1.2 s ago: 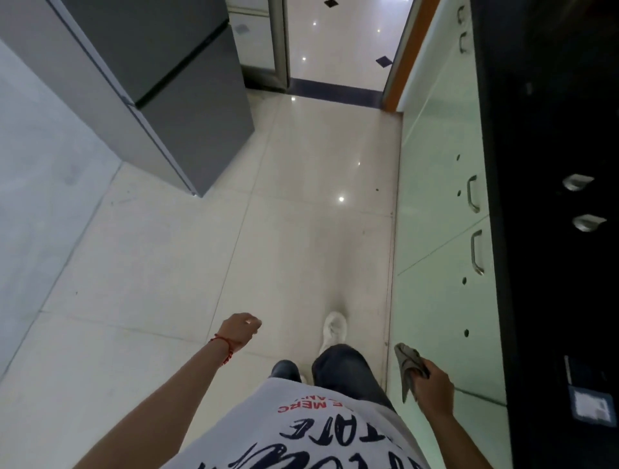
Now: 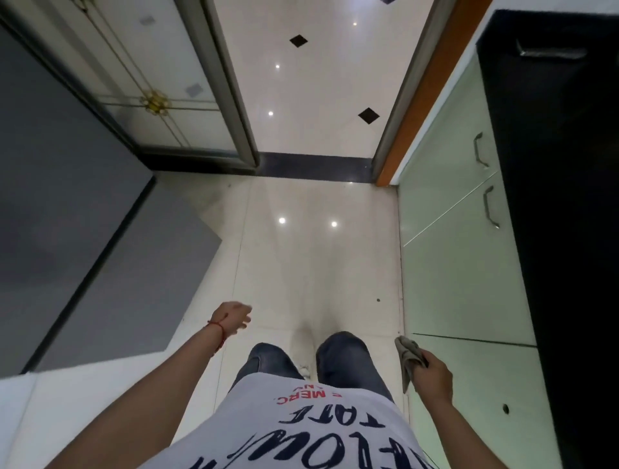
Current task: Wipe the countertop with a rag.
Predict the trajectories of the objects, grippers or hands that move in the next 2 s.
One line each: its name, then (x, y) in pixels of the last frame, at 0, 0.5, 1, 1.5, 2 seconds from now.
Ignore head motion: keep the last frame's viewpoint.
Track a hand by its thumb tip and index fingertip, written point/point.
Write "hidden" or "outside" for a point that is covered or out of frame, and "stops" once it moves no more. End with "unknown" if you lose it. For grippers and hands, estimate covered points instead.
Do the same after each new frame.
gray rag: (408, 357) (423, 243) (456, 196) (548, 178) outside
left hand: (250, 306)/(251, 312) (295, 206)/(294, 214) (388, 138)/(382, 147) (552, 132)/(555, 137) (589, 165)/(604, 158)
right hand: (412, 357)/(406, 352) (426, 244)/(421, 242) (460, 201)/(457, 196) (537, 191)/(557, 175) outside

